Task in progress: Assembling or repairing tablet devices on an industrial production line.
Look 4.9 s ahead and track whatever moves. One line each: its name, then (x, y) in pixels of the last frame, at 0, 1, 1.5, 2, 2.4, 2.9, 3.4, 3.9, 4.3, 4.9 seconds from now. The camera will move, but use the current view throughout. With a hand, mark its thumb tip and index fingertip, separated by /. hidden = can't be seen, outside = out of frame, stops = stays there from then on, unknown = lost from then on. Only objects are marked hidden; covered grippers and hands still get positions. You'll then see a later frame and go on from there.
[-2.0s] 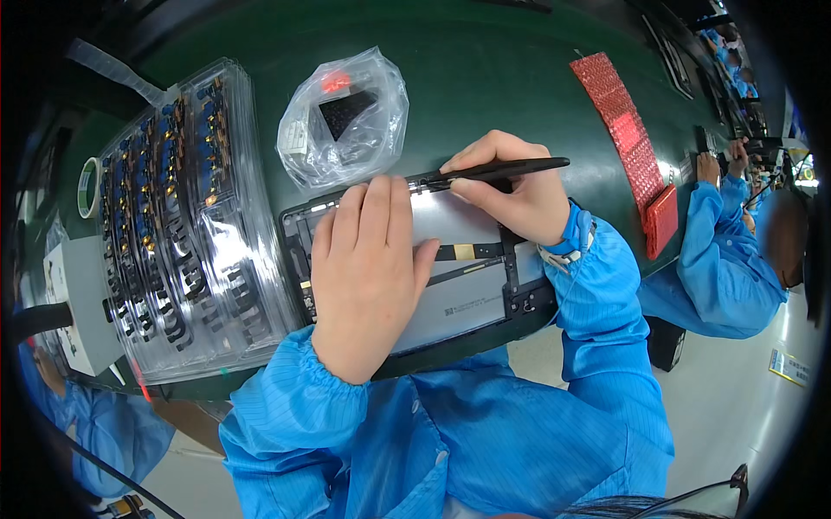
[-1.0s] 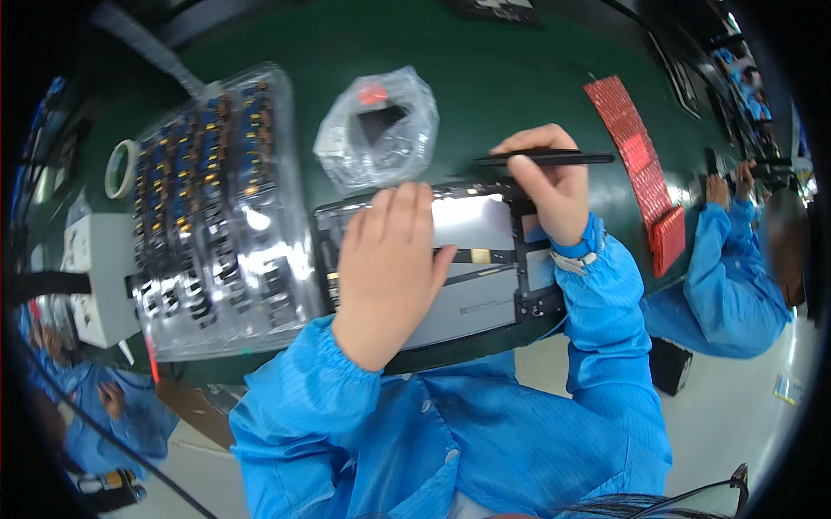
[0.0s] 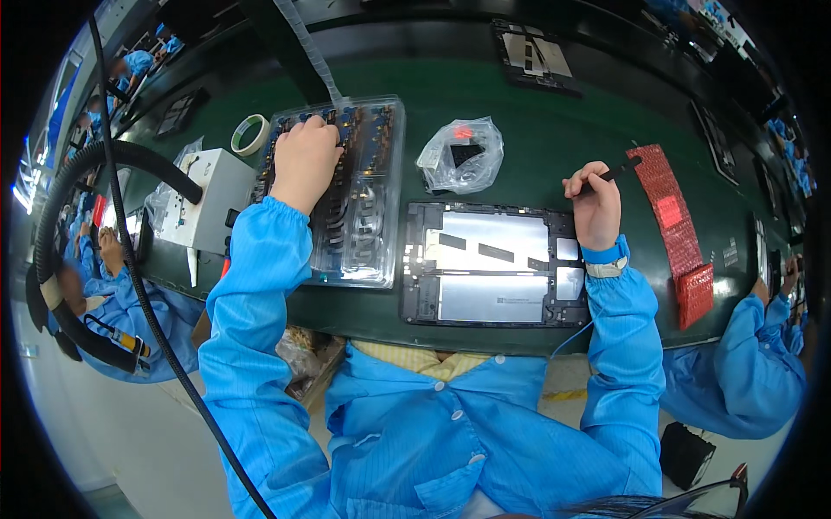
black tweezers: (610, 174) (589, 145) (640, 141) (686, 136) (695, 137) (554, 172) (547, 237) (532, 267) (608, 199) (580, 217)
black flex cable with small blue board: hidden (386, 140) (625, 108) (660, 110) (663, 114) (517, 160) (522, 155) (550, 153) (570, 152) (517, 172)
black flex cable with beige backing strip: hidden (419, 203) (416, 210) (394, 200) (325, 122) (332, 160) (340, 200) stops
left hand: (337, 150)/(332, 141) (390, 133)/(400, 113) (400, 216)/(410, 185) (368, 192)/(368, 188) (324, 157)/(324, 145) (478, 176)/(488, 152) (500, 171)/(511, 144) (374, 247)/(391, 218) (240, 365)/(238, 361) (342, 307)/(350, 286)
right hand: (592, 175)/(585, 174) (556, 152)/(517, 175) (609, 131)/(583, 134) (656, 127)/(624, 130) (658, 130)/(627, 128) (514, 193)/(503, 165) (525, 196)/(520, 168) (531, 239)/(512, 197) (577, 174)/(565, 146) (532, 219)/(516, 190)

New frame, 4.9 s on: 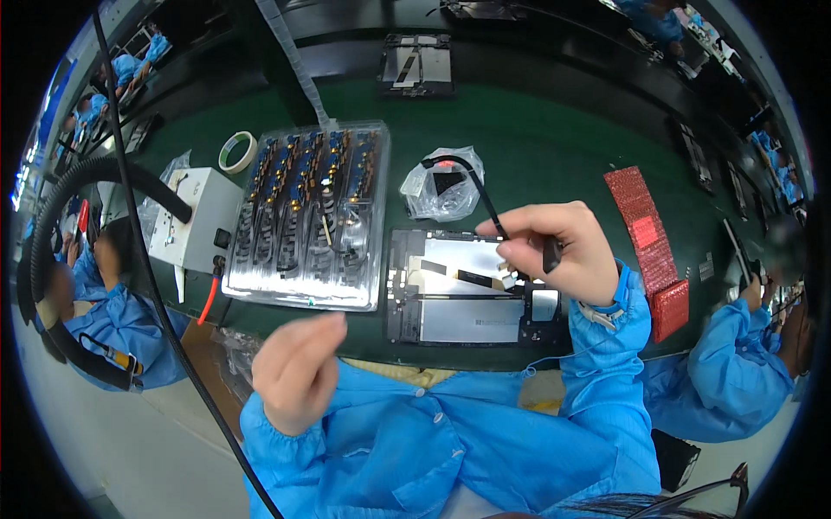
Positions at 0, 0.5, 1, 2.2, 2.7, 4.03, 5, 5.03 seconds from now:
black tweezers: (551, 253) (601, 248) (607, 266) (654, 282) (667, 268) (567, 235) (506, 311) (525, 303)
open-backed tablet: (473, 287) (473, 287) (473, 287) (473, 287) (473, 287) (471, 309) stops
black flex cable with small blue board: (492, 211) (523, 238) (510, 206) (576, 255) (584, 252) hidden (482, 265) (487, 270)
left hand: (330, 337)/(338, 319) (490, 222)/(504, 145) (513, 213)/(506, 150) (379, 205)/(383, 184) (292, 284)/(295, 276) (477, 279)/(470, 247) (469, 279)/(480, 246) (469, 279)/(482, 248)
right hand: (505, 256)/(491, 229) (526, 262)/(523, 198) (526, 222)/(529, 193) (584, 224)/(595, 212) (620, 209)/(615, 197) (541, 231)/(537, 222) (510, 277)/(505, 260) (520, 271)/(515, 255)

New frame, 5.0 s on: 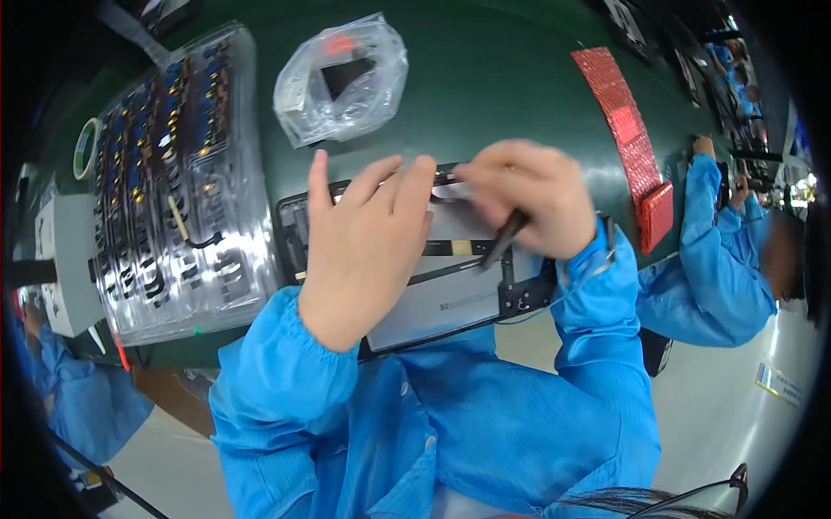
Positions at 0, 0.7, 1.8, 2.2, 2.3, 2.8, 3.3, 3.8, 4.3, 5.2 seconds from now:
black tweezers: (504, 239) (558, 195) (559, 184) (542, 183) (542, 183) (539, 177) (594, 162) (594, 156) (600, 156) (548, 159)
black flex cable with small blue board: (439, 197) (475, 207) (472, 196) (474, 195) (475, 195) (474, 194) (480, 195) (475, 194) stops
left hand: (412, 213)/(427, 165) (393, 237)/(427, 189) (387, 242)/(428, 200) (407, 237)/(423, 205) (409, 238)/(425, 210) (399, 246)/(425, 213) (402, 239)/(413, 210) (406, 239)/(416, 212) (407, 233)/(412, 212) (391, 233)/(407, 207)
right hand: (489, 190)/(480, 167) (539, 206)/(545, 184) (538, 194)/(536, 172) (531, 192)/(531, 172) (532, 191)/(531, 171) (529, 189)/(527, 166) (530, 195)/(527, 167) (525, 186)/(520, 153) (537, 184)/(527, 152) (527, 189)/(537, 184)

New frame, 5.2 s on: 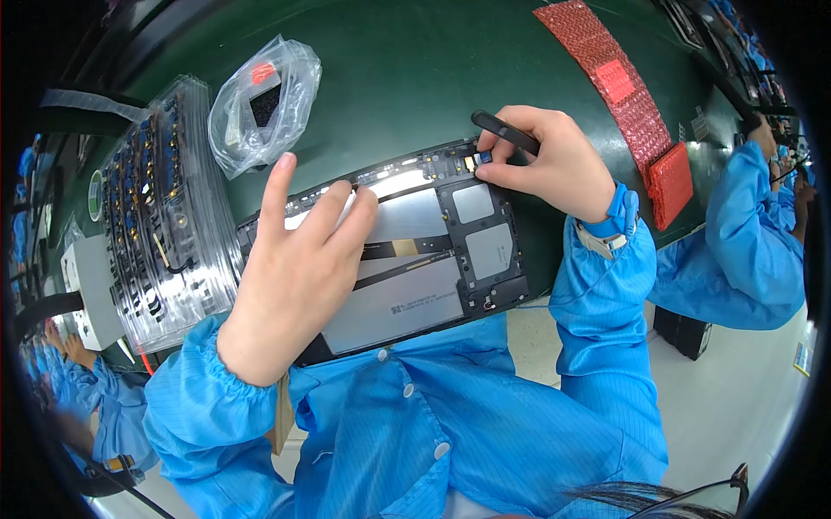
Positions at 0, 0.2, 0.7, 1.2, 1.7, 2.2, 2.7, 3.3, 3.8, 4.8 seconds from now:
black tweezers: (508, 134) (508, 134) (507, 131) (595, 149) (419, 215) (412, 214) hidden hidden (505, 141) (549, 214)
open-backed tablet: (386, 253) (386, 253) (386, 253) (386, 253) (372, 268) (380, 288) (554, 344) (354, 442) (321, 307) (356, 274)
left hand: (334, 241)/(347, 213) (333, 244)/(354, 212) (349, 249)/(369, 223) (385, 321)/(395, 289) (396, 374)/(420, 335) (395, 359)/(426, 330) (500, 358)/(492, 310) (441, 338)/(505, 334) (493, 327)/(513, 305) (322, 356)/(286, 319)
right hand: (487, 172)/(500, 164) (489, 172)/(501, 162) (488, 168)/(493, 147) (525, 119)/(499, 105) (428, 191)/(373, 173) (431, 194)/(392, 183) (576, 152)/(544, 42) (686, 254)/(767, 130) (548, 110)/(429, 38) (535, 225)/(532, 189)

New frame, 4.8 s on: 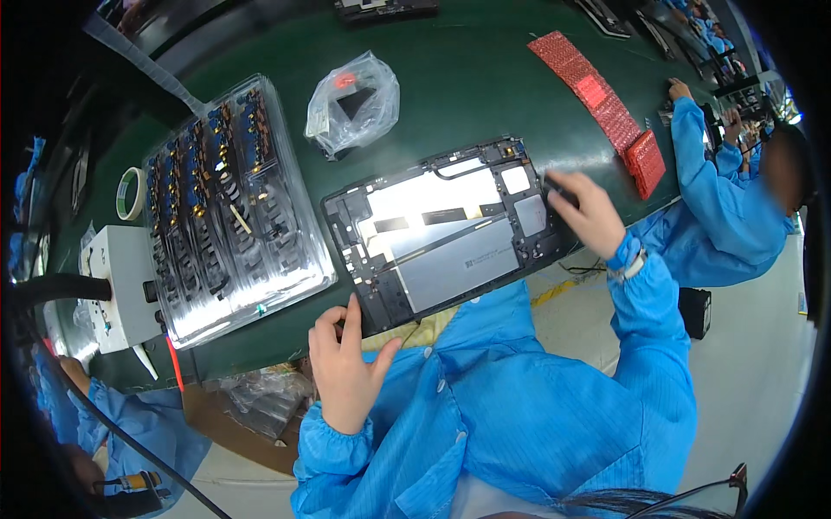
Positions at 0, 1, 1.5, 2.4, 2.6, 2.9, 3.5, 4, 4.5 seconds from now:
black tweezers: (562, 192) (590, 290) (594, 295) (548, 27) (535, 1) outside outside (459, 13) (440, 107)
open-backed tablet: (438, 234) (391, 376) (415, 369) outside outside outside outside stops
black flex cable with small blue board: (465, 173) (438, 296) (448, 308) hidden hidden hidden hidden hidden hidden
black rectangular pad: hidden (428, 226) (432, 249) (506, 55) (475, 22) (433, 17) hidden hidden hidden
left hand: (387, 337)/(355, 299) (339, 309)/(349, 280) (364, 344)/(378, 308) (521, 343)/(550, 326) (519, 325)/(546, 310) (524, 329)/(548, 309) (533, 312)/(556, 282) (547, 322)/(574, 278) (517, 302)/(523, 296)
right hand: (554, 201)/(547, 175) (554, 327)/(532, 269) (561, 334)/(539, 283) (619, 55)/(613, 47) outside/(560, 5) outside outside (436, 18)/(425, 38) (427, 114)/(417, 121)

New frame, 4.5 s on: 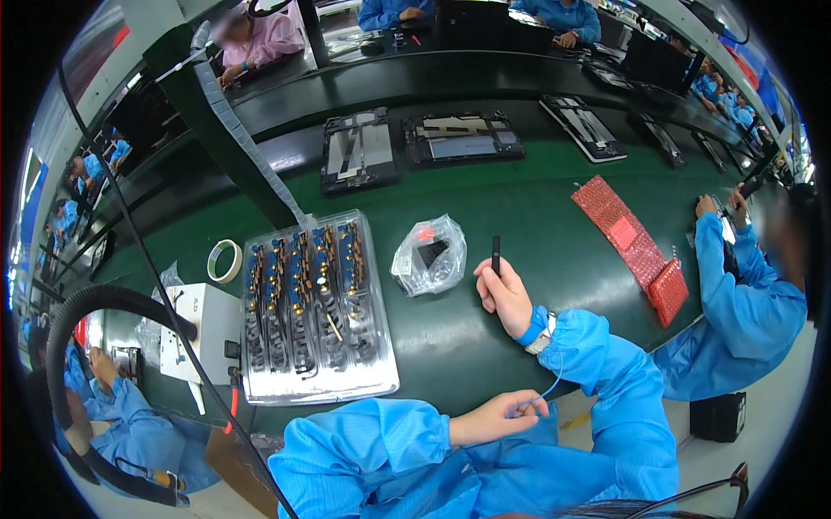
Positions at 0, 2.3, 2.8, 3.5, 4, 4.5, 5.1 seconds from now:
black tweezers: (496, 262) hidden hidden (501, 267) (502, 268) (513, 254) hidden
left hand: (537, 419)/(543, 415) (531, 417)/(538, 417) (531, 417)/(538, 418) (532, 416)/(539, 418) (532, 416)/(539, 417) (530, 421)/(539, 421) (517, 411)/(516, 348)

